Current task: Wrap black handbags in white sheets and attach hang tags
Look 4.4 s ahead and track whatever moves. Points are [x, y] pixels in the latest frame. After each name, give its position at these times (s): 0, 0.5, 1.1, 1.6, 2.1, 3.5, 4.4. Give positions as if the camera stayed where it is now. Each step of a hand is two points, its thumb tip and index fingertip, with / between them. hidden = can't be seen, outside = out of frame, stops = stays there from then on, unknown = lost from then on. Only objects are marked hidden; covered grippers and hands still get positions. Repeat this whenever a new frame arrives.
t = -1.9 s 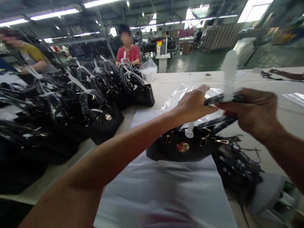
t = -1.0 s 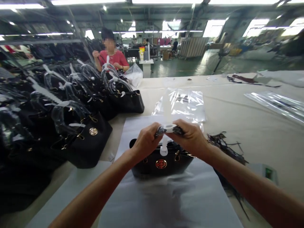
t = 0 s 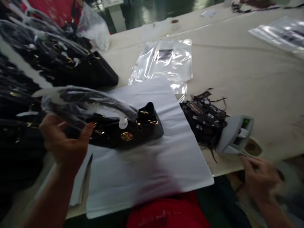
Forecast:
black handbag with gold emblem: [123, 131] [134, 130] [134, 130] [134, 130] [134, 130] [123, 116] [112, 178]
white wrapping sheet: [147, 161] [147, 161] [153, 164] [150, 167] [147, 173] [144, 131] outside
left hand: [94, 128]/[58, 112] [87, 187]/[71, 180] [113, 215]/[115, 202] [113, 202]/[110, 189] [111, 177]/[112, 181] [126, 135]/[122, 118] unknown
right hand: [238, 154]/[241, 158] [129, 227]/[121, 214] [127, 209]/[121, 203] [121, 196]/[124, 201] [124, 198]/[120, 189] [67, 112]/[89, 89] unknown

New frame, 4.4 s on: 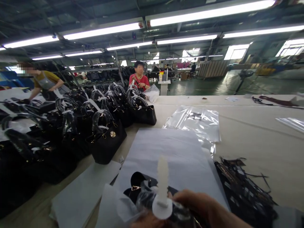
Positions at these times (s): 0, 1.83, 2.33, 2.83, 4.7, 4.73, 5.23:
black handbag with gold emblem: [157, 201] hidden [167, 217] [169, 213] [167, 213] [168, 213] [166, 203]
white wrapping sheet: [121, 209] hidden outside outside outside outside [153, 222]

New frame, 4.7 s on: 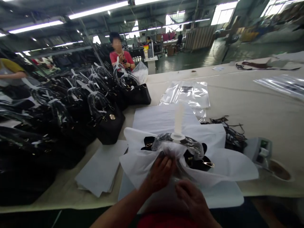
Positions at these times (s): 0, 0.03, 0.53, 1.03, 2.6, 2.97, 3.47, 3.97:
black handbag with gold emblem: [177, 158] [177, 158] [173, 152] stops
white wrapping sheet: [183, 174] [180, 172] [167, 162] [164, 161] [165, 166] [167, 163] [175, 160] [175, 160]
black hang tag: hidden hidden hidden hidden hidden hidden [130, 167] [160, 175]
left hand: [170, 171]/[175, 162] [169, 172]/[174, 162] [164, 172]/[171, 163] [161, 187]/[168, 182] [149, 163]/[150, 165] [146, 154]/[146, 157] [153, 151]/[150, 150] [150, 179]/[154, 175]
right hand: [179, 187]/[178, 192] [174, 179]/[173, 185] [166, 154]/[169, 166] [166, 163]/[168, 165] [164, 170]/[170, 158] [159, 177]/[168, 162] [127, 188]/[131, 179] [160, 206]/[160, 209]

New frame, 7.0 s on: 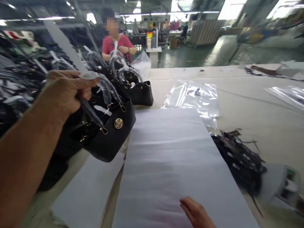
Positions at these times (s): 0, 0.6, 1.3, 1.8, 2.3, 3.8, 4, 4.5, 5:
black handbag with gold emblem: [112, 132] [217, 171] [225, 174] [202, 167] [188, 163] stops
white wrapping sheet: [173, 171] [173, 171] [173, 171] [173, 171] [173, 171] outside outside outside outside
left hand: [97, 79]/[83, 85] [225, 139]/[215, 137] [222, 139]/[204, 141] unknown
right hand: [181, 207]/[180, 209] [198, 182]/[194, 176] [198, 178]/[193, 172] outside outside outside/[187, 226] outside outside/[194, 225] [210, 199]/[202, 189]

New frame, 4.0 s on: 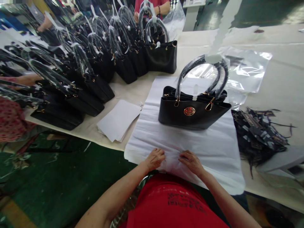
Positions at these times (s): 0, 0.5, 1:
white wrapping sheet: [183, 142] [187, 150] [189, 143]
left hand: [162, 158]/[163, 160] [168, 135]/[167, 139] [180, 134]/[182, 118]
right hand: [180, 156]/[179, 157] [184, 152]/[182, 142] [200, 124]/[196, 120]

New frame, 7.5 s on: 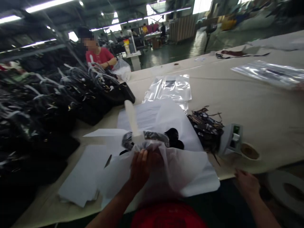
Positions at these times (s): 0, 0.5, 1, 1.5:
black handbag with gold emblem: [152, 152] [149, 149] [146, 150] [149, 149]
white wrapping sheet: [159, 171] [145, 167] [141, 167] [136, 167]
left hand: [146, 162]/[151, 153] [143, 165]/[147, 155] [142, 170]/[144, 159] [114, 176]/[111, 165]

